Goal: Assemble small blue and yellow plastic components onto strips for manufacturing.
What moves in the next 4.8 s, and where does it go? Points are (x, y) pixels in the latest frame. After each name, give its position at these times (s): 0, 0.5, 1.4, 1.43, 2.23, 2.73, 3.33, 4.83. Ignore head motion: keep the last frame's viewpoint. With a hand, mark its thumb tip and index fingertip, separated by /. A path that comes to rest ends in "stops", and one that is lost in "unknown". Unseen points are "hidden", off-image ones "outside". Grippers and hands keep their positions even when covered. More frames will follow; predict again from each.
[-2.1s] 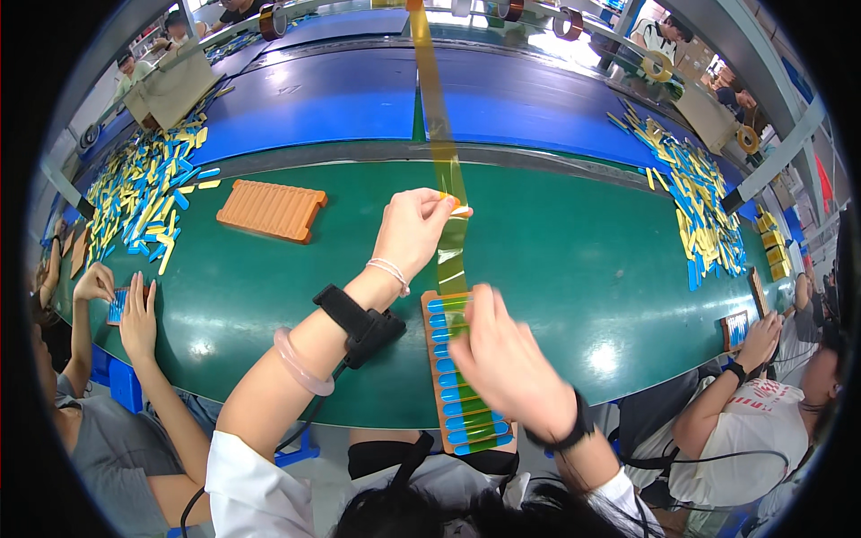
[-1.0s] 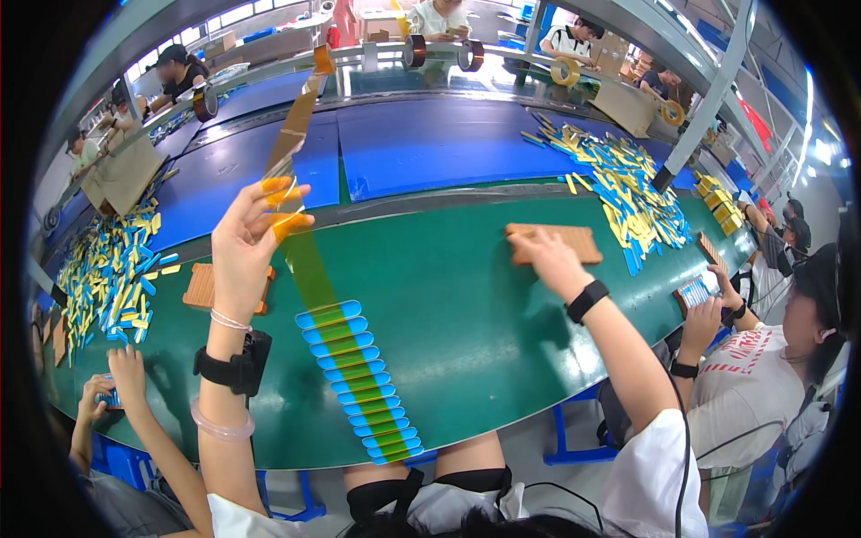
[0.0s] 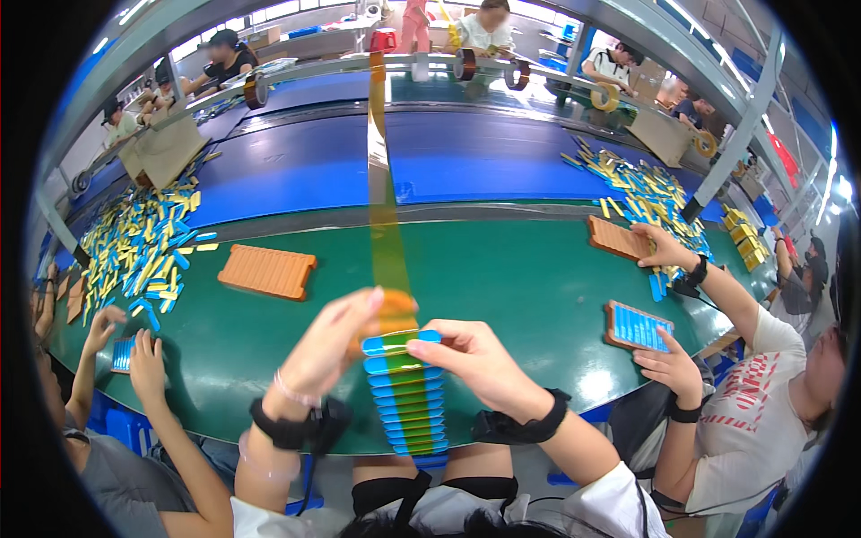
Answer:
amber tape strip with blue pieces: (406, 383) (380, 400) (377, 400) (373, 401) (387, 388) (466, 479) (457, 474) (440, 408)
orange grooved tray: (639, 328) (639, 328) (566, 321) (561, 330) (413, 363) (413, 363) (433, 409) (440, 400)
left hand: (378, 291)/(403, 298) (370, 362)/(377, 354) (353, 355)/(366, 352) (351, 355)/(365, 354) (374, 355)/(375, 357) (441, 481)/(436, 476) (440, 487)/(411, 451) (404, 444)/(422, 395)
right hand: (415, 345)/(408, 357) (519, 413)/(517, 388) (570, 376)/(618, 333) (564, 389)/(613, 344) (401, 358)/(401, 353) (474, 487)/(471, 482) (472, 477)/(485, 464) (469, 451)/(480, 432)

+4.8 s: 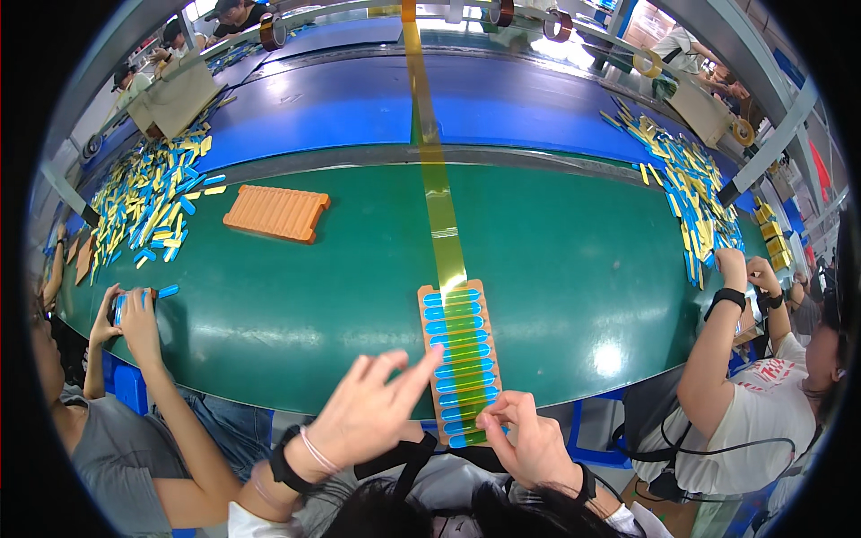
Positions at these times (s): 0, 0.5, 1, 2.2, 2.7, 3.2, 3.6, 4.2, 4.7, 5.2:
amber tape strip with blue pieces: (460, 370) (461, 364) (461, 366) (461, 359) (469, 361) (433, 335) (404, 356) (404, 356) (448, 350) (481, 443)
orange grooved tray: (459, 363) (459, 363) (459, 363) (459, 363) (459, 363) (459, 363) (509, 324) (625, 197) stops
orange grooved tray: (129, 309) (129, 309) (129, 309) (129, 309) (129, 309) (129, 309) (129, 309) (269, 314) (341, 311) (373, 312)
left hand: (417, 408)/(443, 354) (386, 355)/(439, 310) (386, 336)/(439, 284) (445, 194)/(451, 203) (442, 225)/(445, 233) (404, 179)/(413, 177) (350, 372)/(315, 314) (285, 375)/(216, 333) (390, 367)/(302, 329) (380, 387)/(350, 346)
right hand: (487, 421)/(502, 402) (483, 424)/(501, 405) (480, 424)/(499, 408) (469, 415)/(488, 395) (466, 256)/(475, 227) (499, 311)/(508, 269) (501, 348)/(469, 285) (485, 255)/(499, 249) (458, 302)/(455, 316) (479, 453)/(481, 448)

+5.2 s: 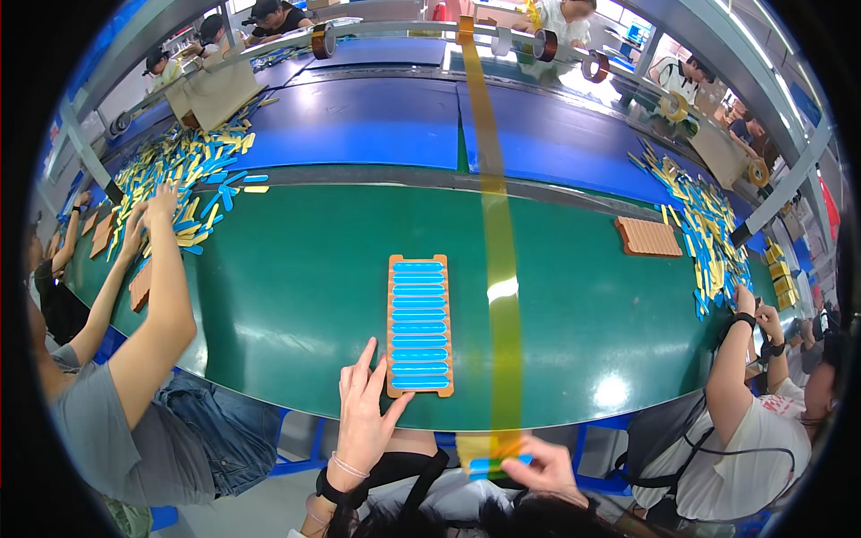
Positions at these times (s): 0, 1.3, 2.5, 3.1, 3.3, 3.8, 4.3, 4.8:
amber tape strip with blue pieces: (500, 457) (490, 401) (497, 382) (500, 380) (500, 376) (571, 356) (525, 365) (497, 357)
orange grooved tray: (420, 325) (498, 381) (498, 381) (498, 381) (498, 381) (499, 385) (344, 240) (307, 211)
left hand: (410, 398)/(386, 357) (470, 465)/(498, 458) (491, 240)/(439, 217) (492, 236)/(486, 241) (499, 208)/(505, 216) (495, 320)/(529, 295) (327, 228)/(333, 221) (489, 311)/(485, 309)
right hand: (502, 465)/(503, 461) (510, 452)/(534, 445) (511, 432)/(527, 412) (498, 291)/(510, 270) (526, 283)/(539, 267) (612, 286)/(598, 300) (547, 313)/(531, 323) (519, 316)/(503, 321)

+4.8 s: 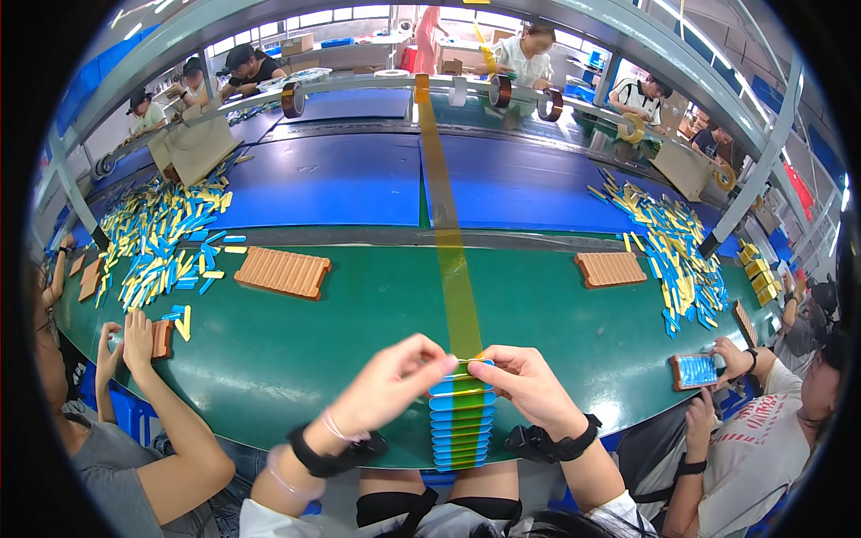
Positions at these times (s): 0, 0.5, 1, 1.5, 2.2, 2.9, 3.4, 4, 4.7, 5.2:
amber tape strip with blue pieces: (461, 403) (426, 423) (421, 480) (406, 484) (392, 496) (484, 501) (471, 510) (473, 490) (468, 453) (467, 439)
orange grooved tray: (694, 370) (694, 370) (694, 370) (592, 397) (421, 404) (425, 401) (443, 435) (469, 430) stops
left hand: (449, 364)/(447, 361) (422, 388)/(421, 392) (414, 481)/(415, 477) (384, 478)/(383, 472) (383, 498)/(379, 493) (426, 468)/(400, 433) (447, 502)/(417, 467) (462, 507)/(436, 470) (455, 509)/(483, 503) (452, 499)/(470, 486)
right hand: (477, 366)/(464, 371) (428, 383)/(421, 393) (461, 485)/(458, 468) (551, 449)/(618, 417) (423, 504)/(435, 471) (487, 509)/(483, 502) (479, 514)/(475, 501) (494, 500)/(512, 491) (493, 493)/(514, 487) (497, 475)/(512, 458)

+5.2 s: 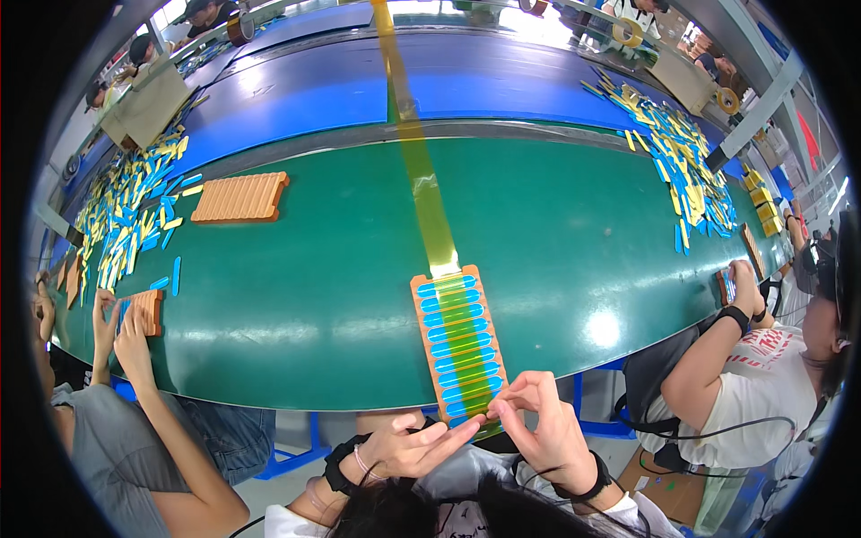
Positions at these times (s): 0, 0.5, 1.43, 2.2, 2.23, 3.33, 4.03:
amber tape strip with blue pieces: (461, 363) (463, 348) (469, 351) (402, 301) (393, 300) (419, 350) (446, 427)
orange grooved tray: (459, 347) (459, 347) (459, 347) (520, 261) (534, 239) (619, 168) (619, 168)
left hand: (451, 436)/(470, 420) (437, 447)/(474, 422) (427, 177)/(423, 184) (259, 53)/(311, 57) (261, 55)/(313, 59) (393, 164)/(412, 178) (378, 288)/(363, 271)
right hand: (499, 407)/(516, 385) (494, 405)/(513, 388) (452, 241)/(460, 221) (527, 286)/(491, 230) (543, 269)/(504, 218) (435, 323)/(430, 330) (470, 424)/(464, 419)

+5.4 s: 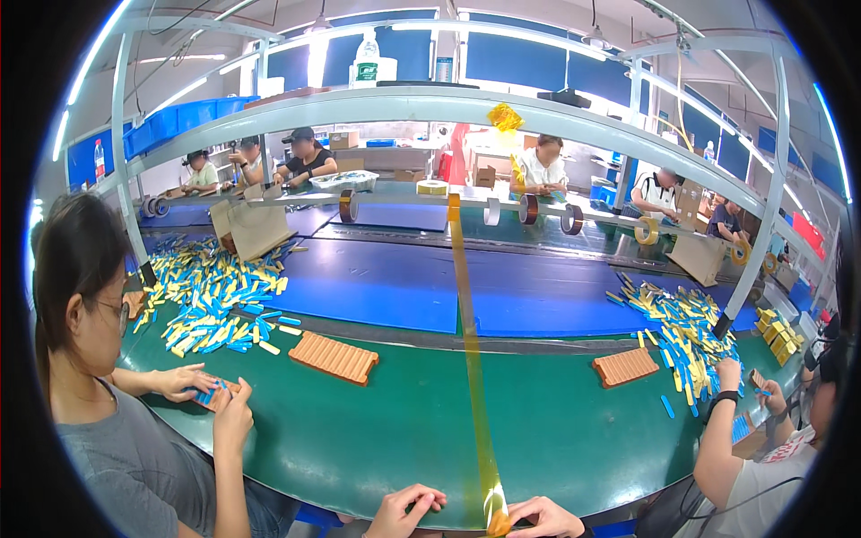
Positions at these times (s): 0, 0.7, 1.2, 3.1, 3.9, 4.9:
amber tape strip with blue pieces: (498, 518) (496, 517) (493, 528) (420, 536) outside (477, 525)
orange grooved tray: (741, 429) (741, 429) (741, 429) (569, 469) (458, 474) (477, 480)
left hand: (431, 496)/(441, 498) (432, 496)/(441, 497) (431, 497)/(440, 497) outside/(416, 516) (439, 535)/(425, 509) outside/(445, 508)
right hand: outside/(501, 533) outside/(506, 534) outside/(505, 536) (563, 523)/(622, 475) outside (497, 537)/(518, 531)

